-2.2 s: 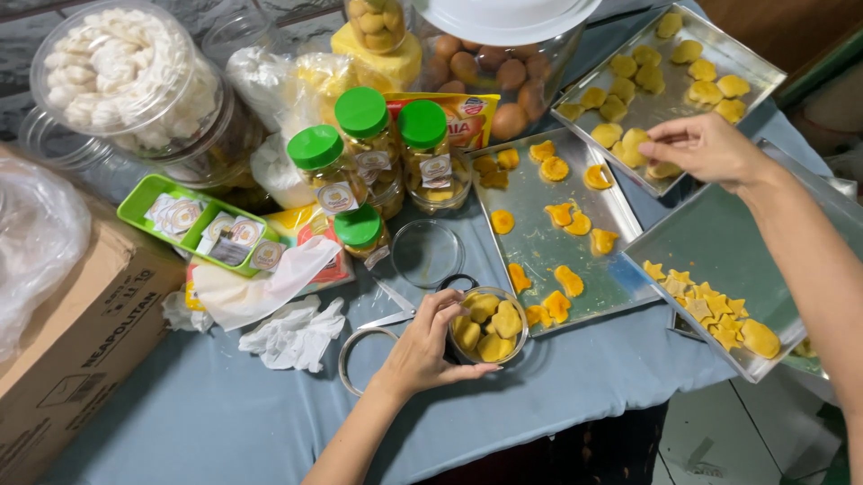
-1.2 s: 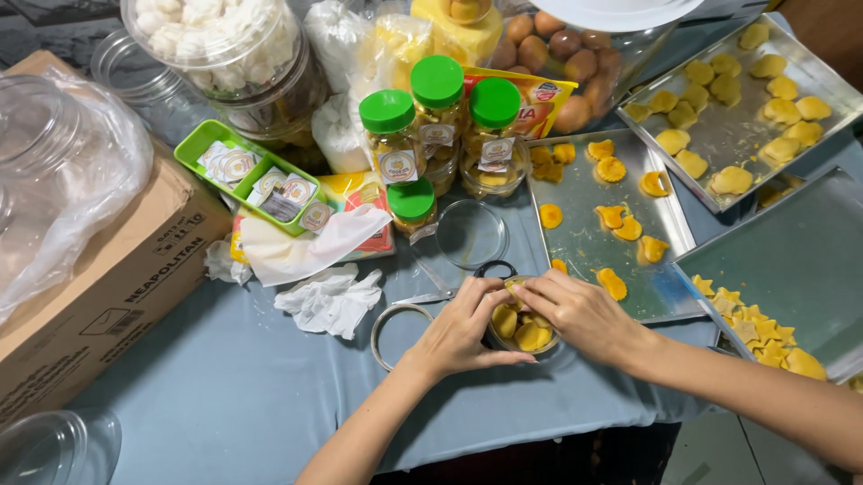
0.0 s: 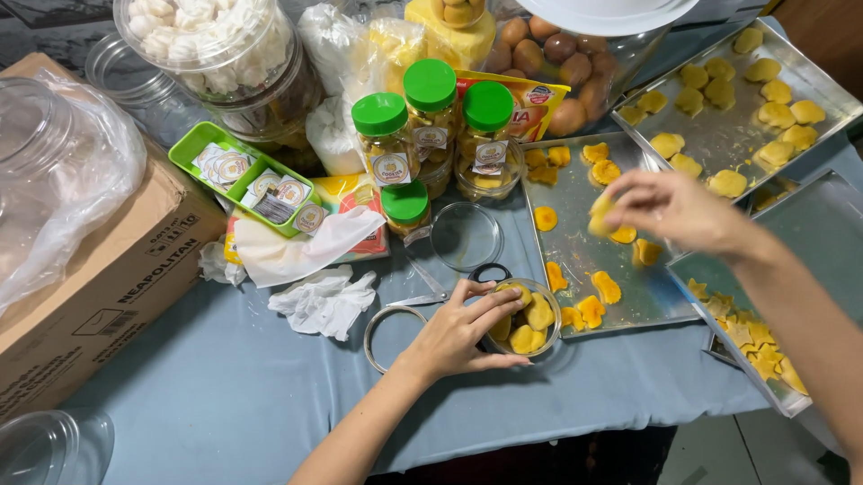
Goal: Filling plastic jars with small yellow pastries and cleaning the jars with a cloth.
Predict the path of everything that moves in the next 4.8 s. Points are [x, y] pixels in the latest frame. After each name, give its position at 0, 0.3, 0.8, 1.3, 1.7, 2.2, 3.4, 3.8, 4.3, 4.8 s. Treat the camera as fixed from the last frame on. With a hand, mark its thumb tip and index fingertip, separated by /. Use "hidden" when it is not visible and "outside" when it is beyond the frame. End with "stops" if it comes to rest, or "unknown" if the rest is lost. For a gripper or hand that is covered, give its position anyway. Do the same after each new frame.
small yellow pastry: [603, 214] [535, 312] [535, 315] [542, 318] [542, 318] [542, 318] hidden hidden hidden hidden
small yellow pastry: [653, 101] [653, 101] [653, 101] [653, 101] [650, 103] [538, 285] [523, 336] [523, 336] [523, 336] hidden
small yellow pastry: [631, 115] [631, 115] [631, 115] [631, 115] [631, 115] [631, 115] [631, 115] [634, 110] [540, 291] [509, 335]
left hand: [527, 368]/[520, 299] [528, 360]/[522, 305] [527, 357]/[516, 304] [533, 373]/[516, 302] [522, 364]/[523, 282] [522, 377]/[506, 282] [527, 375]/[511, 285] [518, 370]/[517, 279] [519, 375]/[505, 272] [523, 375]/[510, 282]
right hand: [609, 217]/[595, 210] [537, 318]/[541, 309] [534, 312]/[552, 315] [677, 146]/[650, 135] [644, 108]/[664, 104] [554, 289]/[538, 275] [688, 140]/[677, 129] [628, 122]/[645, 113] [557, 294]/[546, 286] [516, 349]/[520, 329]

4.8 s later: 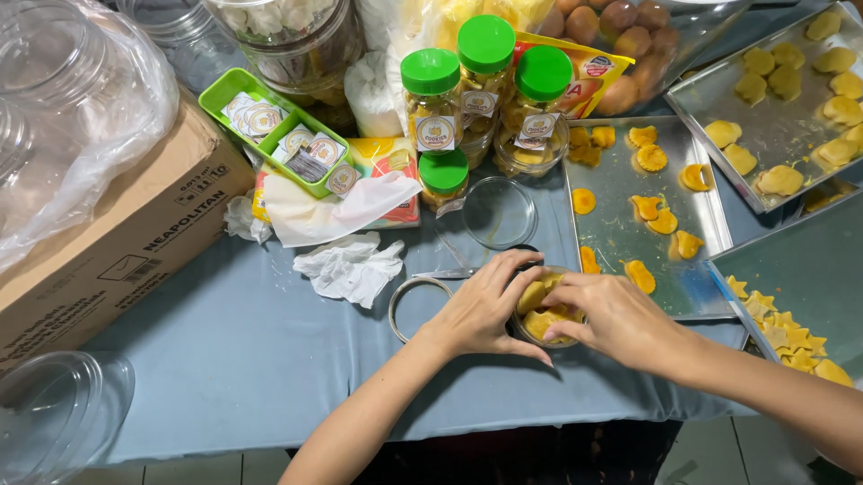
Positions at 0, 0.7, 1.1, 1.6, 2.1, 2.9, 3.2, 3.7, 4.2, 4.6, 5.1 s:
small yellow pastry: [542, 321] [561, 318] [564, 317] [571, 308] [566, 313] [565, 310] stops
left hand: [554, 362]/[550, 267] [556, 340]/[545, 321] [558, 343]/[550, 319] [557, 340]/[548, 324] [556, 342]/[540, 323] [562, 345]/[560, 315] [559, 344]/[550, 318] [560, 344]/[547, 324] stops
right hand: [545, 335]/[550, 315] [566, 330]/[567, 308] [567, 326]/[568, 307] [574, 313]/[573, 298] [575, 315]/[577, 307] [574, 319]/[575, 306] [581, 285]/[576, 275] [567, 280]/[574, 270] [565, 280]/[558, 267] [583, 296]/[556, 267] [572, 305]/[571, 282]

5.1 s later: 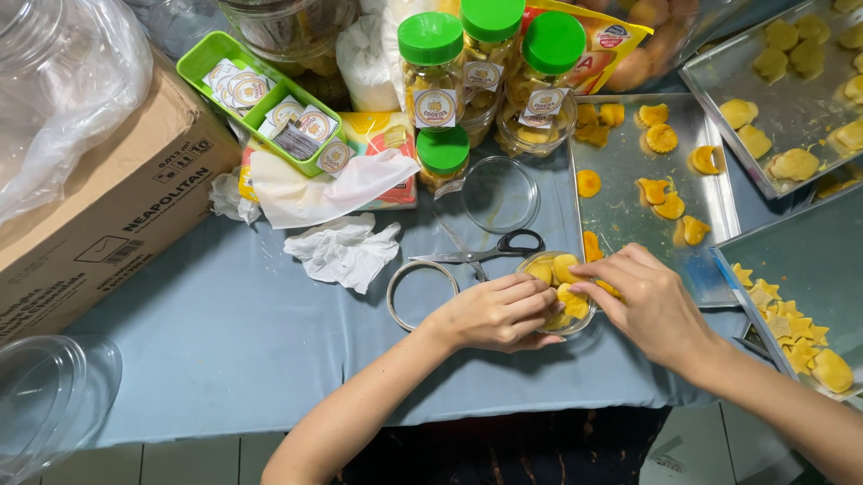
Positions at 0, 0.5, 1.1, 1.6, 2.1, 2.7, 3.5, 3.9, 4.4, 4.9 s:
small round clear plastic jar: [557, 292] [555, 293] [556, 295] [555, 292] [556, 294] [551, 288] [500, 255] [449, 239] [482, 248] [539, 295]
left hand: [563, 339]/[545, 314] [561, 333]/[548, 312] [560, 333]/[548, 312] [566, 338]/[534, 306] [561, 332]/[546, 305] [553, 331]/[538, 260] [530, 297]/[468, 218] [472, 289]/[403, 194] [503, 297]/[446, 198] [542, 345]/[539, 254]
right hand: [576, 294]/[576, 270] [577, 281]/[575, 276] [574, 281]/[569, 275] [574, 317]/[573, 296] [571, 299]/[567, 287] [633, 234]/[639, 216] [646, 197]/[610, 248] [510, 232]/[513, 196] [558, 196]/[544, 198] [645, 195]/[652, 174]

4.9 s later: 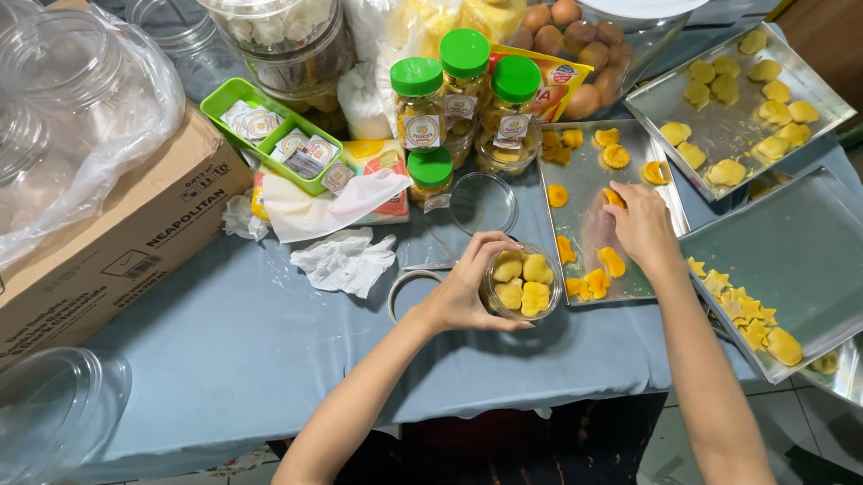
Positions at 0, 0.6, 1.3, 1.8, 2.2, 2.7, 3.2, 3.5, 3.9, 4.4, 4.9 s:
small round clear plastic jar: [522, 284] [522, 288] [522, 291] [525, 292] [527, 290] [533, 290] [533, 289] [532, 289] [532, 294] [533, 293] [540, 291]
small orange glazed pastry: [614, 198] [517, 279] [593, 205] [598, 179] stops
small yellow pastry: [690, 155] [690, 155] [690, 155] [700, 166] [708, 174] [777, 112] [748, 133] [715, 139] stops
oval yellow pastry: [783, 346] [783, 346] [783, 346] [783, 346] [783, 346] [783, 346] [783, 346] [783, 346] [783, 346] [778, 357] [634, 296]
left hand: [528, 329]/[519, 248] [529, 334]/[505, 260] [526, 343]/[528, 250] [528, 342]/[532, 248] [530, 341]/[530, 248] [536, 340]/[534, 251] [539, 338]/[534, 251] [538, 338]/[534, 253] [535, 339]/[532, 252] [534, 339]/[533, 253] [536, 338]/[534, 244]
right hand: [609, 205]/[613, 187] [517, 294]/[516, 281] [609, 212]/[607, 200] [674, 154]/[650, 140] [690, 167]/[701, 145] [788, 120]/[774, 112] [741, 132]/[754, 114] [734, 132]/[740, 132] [766, 279]/[766, 279] [761, 366]/[821, 367] [629, 312]/[622, 302]

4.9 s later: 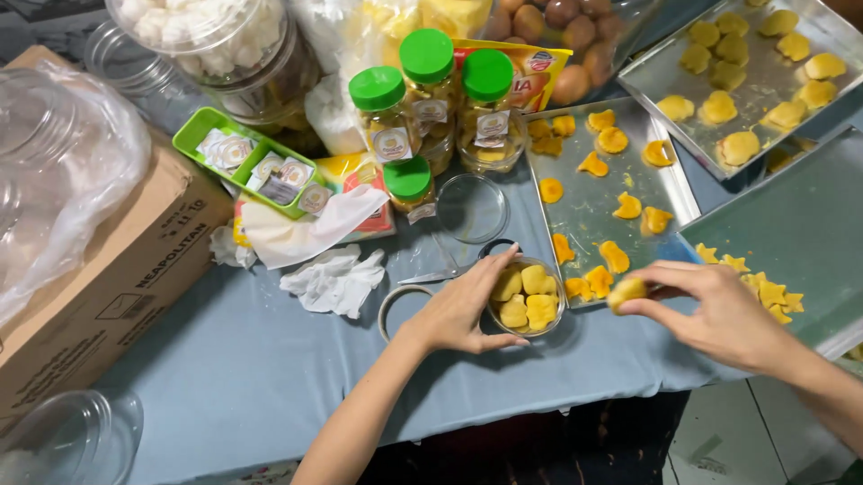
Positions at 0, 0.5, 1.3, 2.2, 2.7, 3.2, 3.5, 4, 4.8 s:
small round clear plastic jar: [525, 296] [503, 305] [498, 310] [497, 302] [492, 312] [368, 263] [323, 250] [316, 261] [318, 281]
crumpled white cloth: [333, 280] [333, 280] [333, 280] [333, 280] [333, 280] [333, 280] [333, 280] [333, 292] [477, 206]
oval yellow pastry: [627, 294] [508, 304] [514, 314] [511, 309] [507, 313] [398, 262] [347, 252] [316, 259] [314, 297]
left hand: [523, 346]/[515, 247] [519, 347]/[514, 251] [528, 345]/[511, 310] [525, 327]/[499, 316] [528, 357]/[517, 261] [453, 268]/[367, 207] [409, 249]/[306, 199] [383, 275]/[307, 186] [377, 298]/[319, 240]
right hand: [621, 312]/[615, 300] [509, 310]/[512, 292] [538, 317]/[540, 297] [525, 319]/[525, 311] [562, 303]/[561, 299] [538, 263]/[547, 290] [410, 310]/[402, 303] [367, 277]/[367, 260] [504, 215]/[476, 192]

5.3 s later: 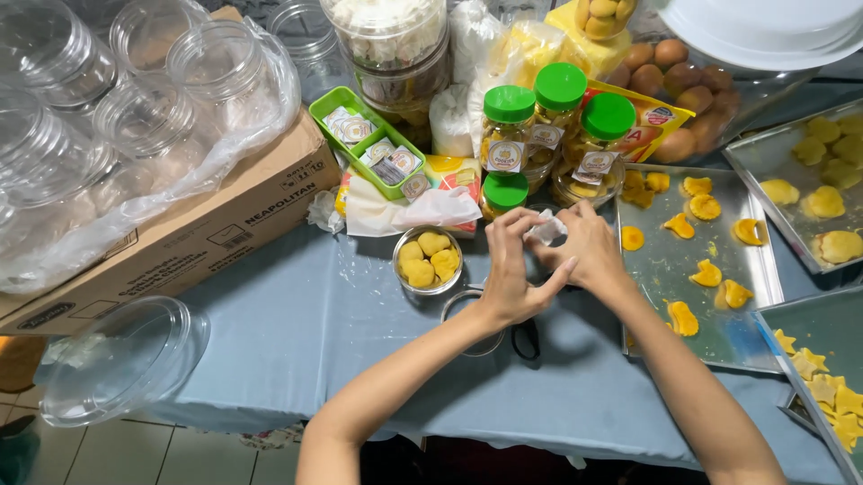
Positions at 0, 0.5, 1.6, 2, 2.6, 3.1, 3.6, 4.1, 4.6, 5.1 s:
small clear round lid: [542, 234] [578, 161] [580, 166] [565, 168] [552, 165] [552, 168] [546, 159] [565, 171] [571, 162] [557, 164]
crumpled white cloth: [545, 228] [590, 161] [628, 138] [622, 169] [778, 107] [618, 167] [544, 183] [652, 169] [578, 185] [566, 204]
left hand: [573, 265]/[544, 223] [564, 154]/[581, 98] [511, 119]/[609, 77] [476, 109]/[595, 75] [443, 106]/[557, 83] [458, 97]/[574, 80] [462, 112]/[560, 94] [478, 115]/[584, 94] [480, 117]/[586, 100] [554, 169]/[589, 102]
right hand: [532, 248]/[556, 232] [622, 148]/[589, 147] [630, 146]/[639, 153] [620, 159]/[633, 151] [748, 179]/[797, 79] [611, 208]/[621, 200] [563, 227]/[566, 221] [710, 201]/[674, 177] [628, 228]/[606, 217] [580, 222]/[566, 223]

